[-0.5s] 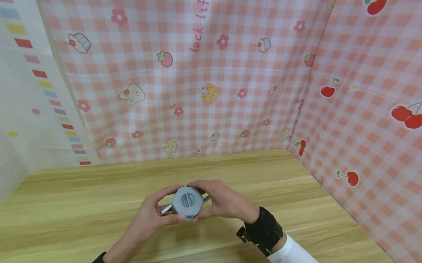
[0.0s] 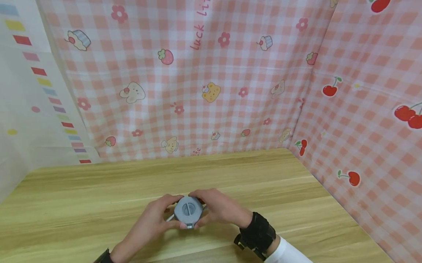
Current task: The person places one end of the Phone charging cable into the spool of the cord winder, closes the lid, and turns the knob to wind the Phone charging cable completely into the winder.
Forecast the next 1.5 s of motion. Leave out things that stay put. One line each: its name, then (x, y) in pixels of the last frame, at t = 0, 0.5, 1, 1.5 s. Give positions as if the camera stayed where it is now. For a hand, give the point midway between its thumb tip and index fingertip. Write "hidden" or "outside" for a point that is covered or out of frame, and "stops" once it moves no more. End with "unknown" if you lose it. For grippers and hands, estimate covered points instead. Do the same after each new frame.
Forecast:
left hand: (188, 207) (188, 217) (188, 218) unknown

